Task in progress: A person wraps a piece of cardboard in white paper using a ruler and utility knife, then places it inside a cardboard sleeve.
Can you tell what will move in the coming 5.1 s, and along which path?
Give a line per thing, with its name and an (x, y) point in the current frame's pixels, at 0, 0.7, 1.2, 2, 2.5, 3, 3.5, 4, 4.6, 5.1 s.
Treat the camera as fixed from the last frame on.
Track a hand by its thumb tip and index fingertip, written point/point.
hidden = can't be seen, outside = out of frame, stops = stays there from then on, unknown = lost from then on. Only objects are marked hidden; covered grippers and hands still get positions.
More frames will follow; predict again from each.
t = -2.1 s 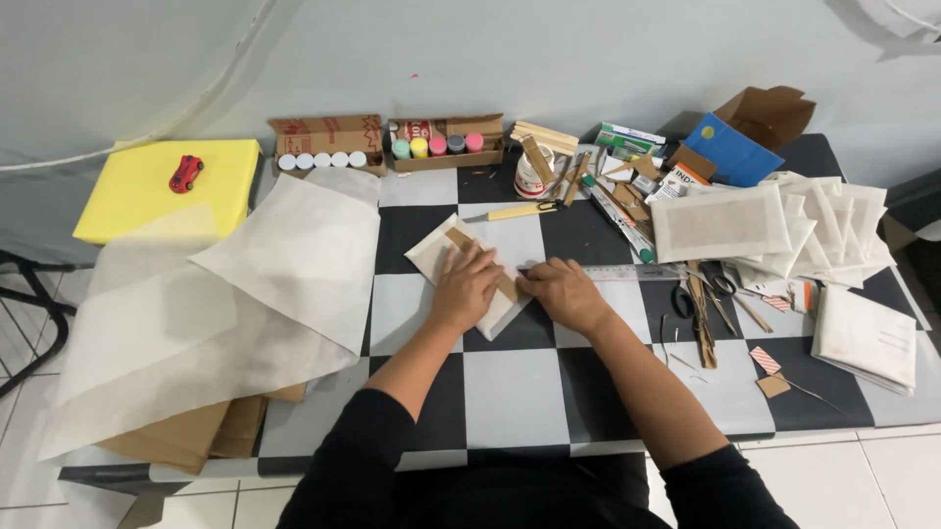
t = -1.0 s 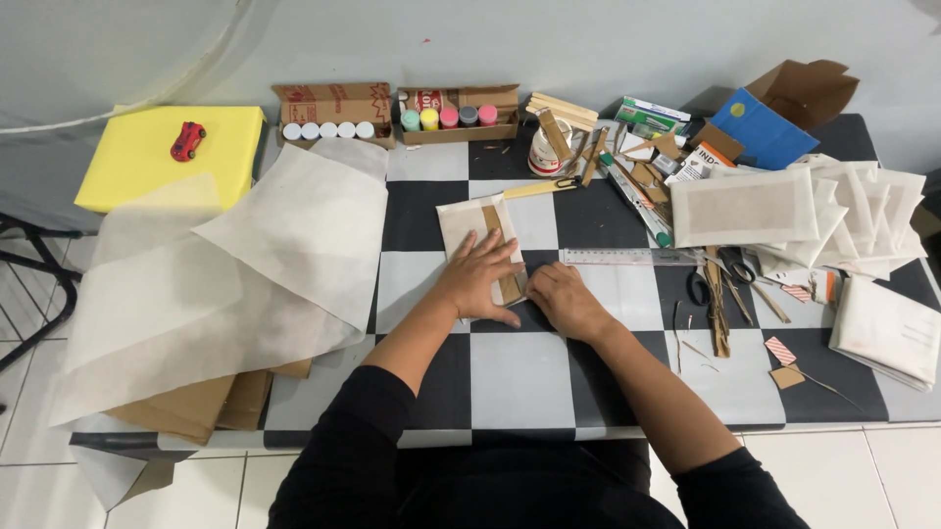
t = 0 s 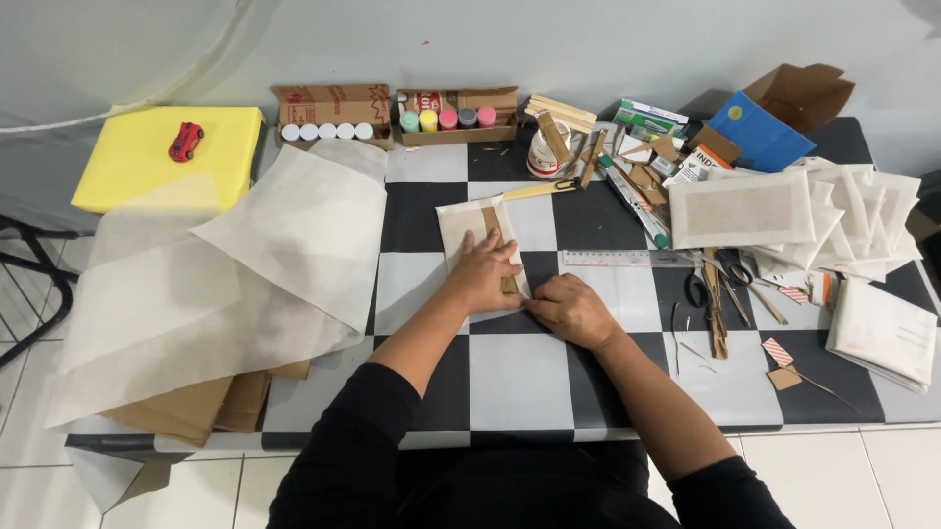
clear plastic ruler: (629, 259) (641, 264) (635, 265) (634, 260) (572, 247) (565, 235) stops
left hand: (523, 301)/(523, 271) (501, 262)/(508, 244) (511, 260)/(511, 253) (517, 268)/(515, 256) (482, 233)/(486, 201) (504, 248)/(497, 217) (495, 244)/(499, 217) (507, 240)/(501, 229) (478, 220)/(476, 187) (483, 237)/(482, 204)
right hand: (526, 303)/(531, 308) (588, 273)/(583, 258) (542, 286)/(528, 263) (614, 267)/(613, 251) (554, 220)/(544, 199) (502, 256)/(506, 238) (494, 271)/(499, 233) (500, 266)/(510, 227) (500, 266)/(516, 227) (505, 265)/(510, 239)

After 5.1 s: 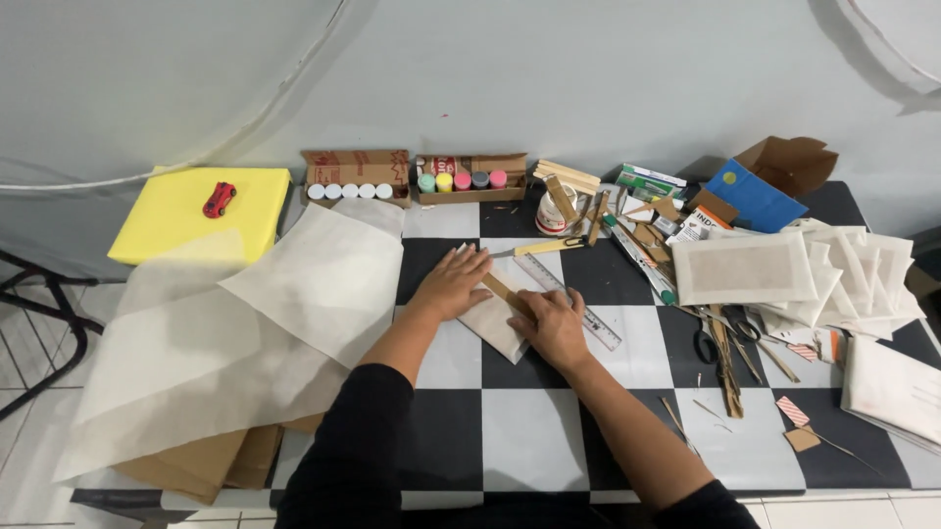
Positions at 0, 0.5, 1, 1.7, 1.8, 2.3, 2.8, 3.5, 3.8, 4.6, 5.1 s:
cardboard piece wrapped in white paper: (493, 303) (491, 301) (490, 306) (508, 315) stops
clear plastic ruler: (568, 300) (568, 300) (568, 300) (568, 300) (568, 300) (568, 300) (568, 300) (568, 300) (613, 287) (657, 324) (651, 331)
left hand: (494, 293)/(492, 262) (513, 294)/(518, 279) (520, 295)/(518, 284) (498, 282)/(496, 259) (500, 298)/(490, 270) (500, 302)/(497, 283) (541, 313)/(542, 289) (552, 314)/(555, 291) (556, 310)/(563, 292) (553, 312)/(560, 276) (572, 328)/(558, 273)
right hand: (514, 321)/(519, 295) (539, 325)/(543, 318) (537, 340)/(525, 312) (533, 323)/(535, 294) (537, 318)/(535, 295) (545, 314)/(547, 295) (552, 311)/(550, 293) (558, 315)/(560, 292) (591, 305)/(589, 285) (629, 332)/(623, 316) (622, 334)/(611, 316)

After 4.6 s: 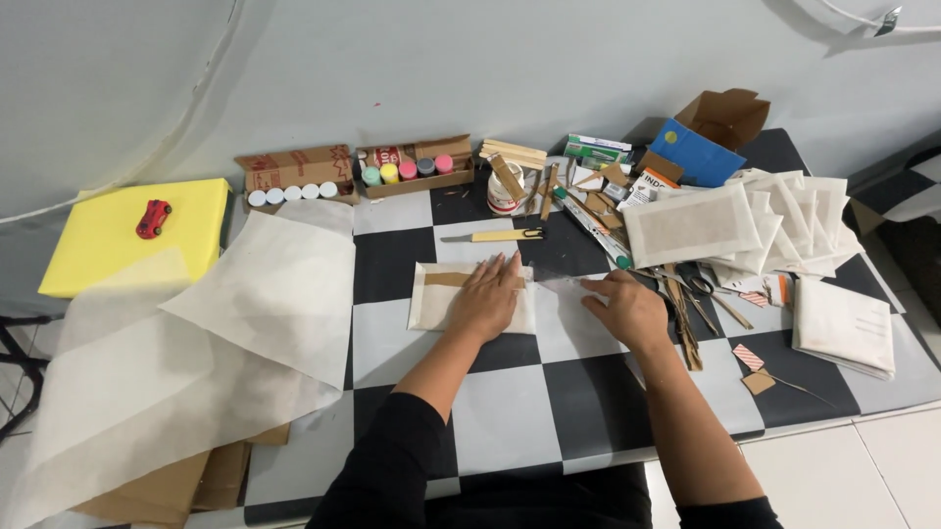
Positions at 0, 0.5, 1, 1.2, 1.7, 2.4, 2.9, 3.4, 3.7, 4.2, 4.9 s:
left hand: (514, 292)/(518, 254) (533, 305)/(515, 252) (532, 294)/(518, 251) (535, 303)/(518, 248) (531, 292)/(512, 244) (522, 288)/(514, 245) (520, 286)/(518, 252) (513, 286)/(528, 255) (511, 280)/(524, 249) (526, 285)/(517, 244) (521, 290)/(513, 242)
right hand: (590, 301)/(584, 286) (584, 304)/(572, 288) (582, 300)/(571, 285) (579, 309)/(571, 296) (577, 308)/(570, 295) (581, 308)/(569, 290) (574, 297)/(563, 283) (579, 297)/(562, 281) (564, 297)/(553, 282) (571, 297)/(558, 282) (568, 289)/(560, 276)

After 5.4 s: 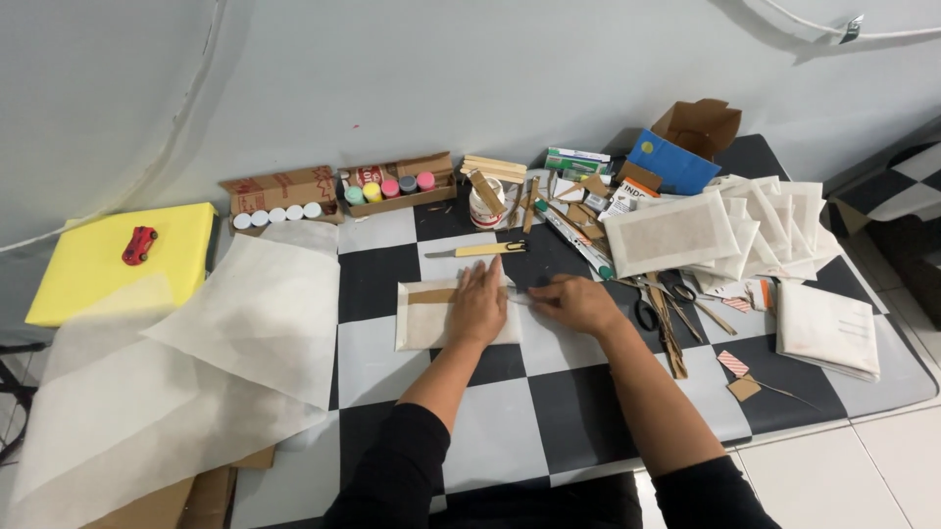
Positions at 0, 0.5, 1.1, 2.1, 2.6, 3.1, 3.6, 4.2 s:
clear plastic ruler: (581, 306) (580, 286) (591, 314) (580, 289) (575, 293) (575, 298) (577, 309) (557, 316)
left hand: (498, 294)/(496, 257) (501, 292)/(499, 260) (501, 290)/(500, 260) (499, 288)/(498, 258) (524, 357)/(524, 285) (504, 318)/(514, 272) (495, 330)/(504, 294) (497, 323)/(503, 286)
right hand: (539, 307)/(530, 293) (558, 293)/(549, 275) (566, 323)/(557, 310) (552, 309)/(539, 296) (545, 315)/(536, 302) (539, 320)/(530, 306) (539, 330)/(531, 315) (520, 332)/(509, 322)

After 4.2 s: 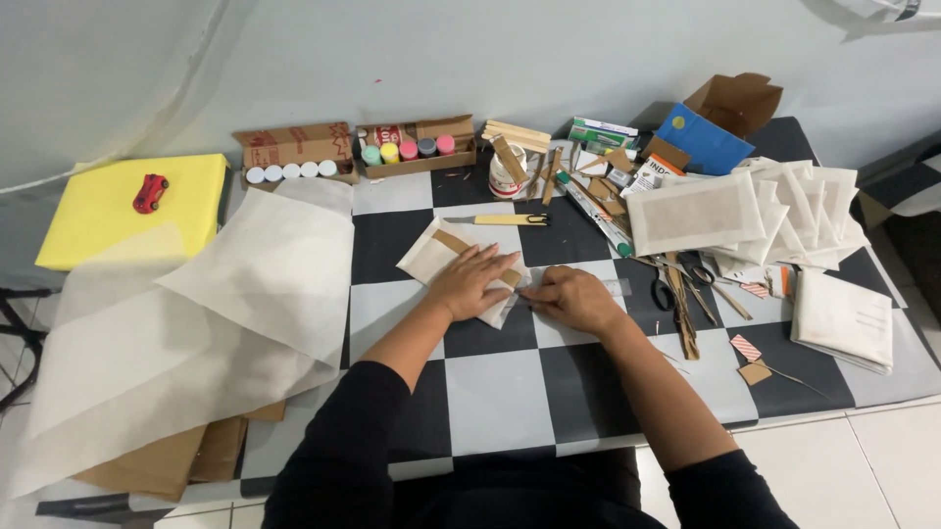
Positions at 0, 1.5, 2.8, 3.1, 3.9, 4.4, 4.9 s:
clear plastic ruler: (573, 291) (571, 284) (592, 275) (595, 289) (601, 307) (619, 269) (607, 266)
left hand: (512, 294)/(520, 258) (510, 297)/(520, 273) (513, 294)/(520, 272) (512, 293)/(520, 273) (512, 294)/(520, 278) (511, 296)/(520, 281) (511, 306)/(517, 299)
right hand: (534, 305)/(524, 294) (534, 314)/(523, 308) (572, 288)/(561, 276) (574, 298)/(561, 284) (573, 305)/(563, 293) (595, 277)/(578, 268) (528, 296)/(530, 299)

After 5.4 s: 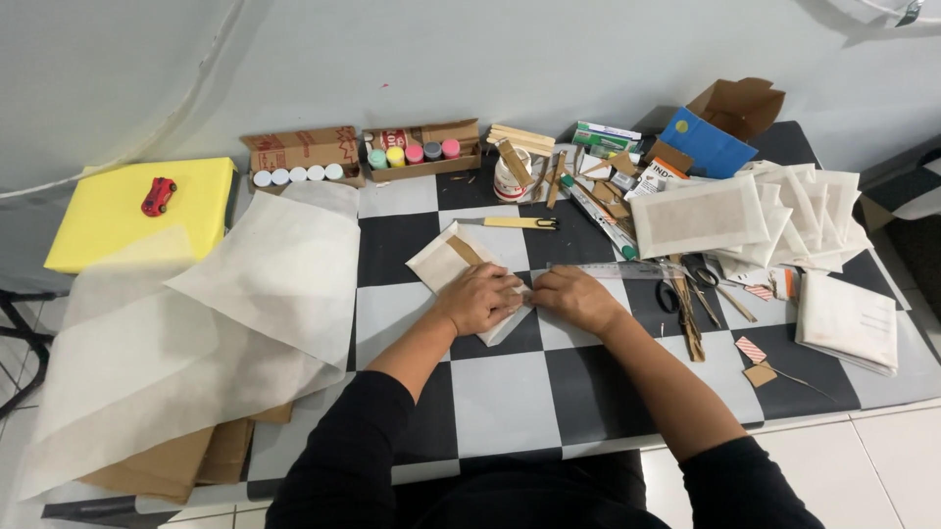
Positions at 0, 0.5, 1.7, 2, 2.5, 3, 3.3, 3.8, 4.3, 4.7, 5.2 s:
green and white stapler: (598, 216) (598, 216) (598, 216) (598, 216) (598, 216) (598, 216) (597, 214) (597, 230) (569, 272) (567, 285) (568, 281)
left hand: (515, 309)/(521, 304) (523, 328)/(516, 304) (514, 308)/(519, 295) (512, 307)/(522, 298) (512, 308)/(520, 305) (518, 306)/(522, 303) (516, 302)/(517, 298) (512, 293)/(516, 289) stops
right hand: (534, 298)/(534, 299) (525, 292)/(535, 288) (525, 291)/(528, 293) (527, 291)/(532, 292) (527, 291)/(529, 288) (526, 280)/(527, 276) (580, 220)/(588, 198) (599, 229)/(583, 218) (534, 271)/(531, 254) (533, 285)/(527, 267) (533, 285)/(527, 268)

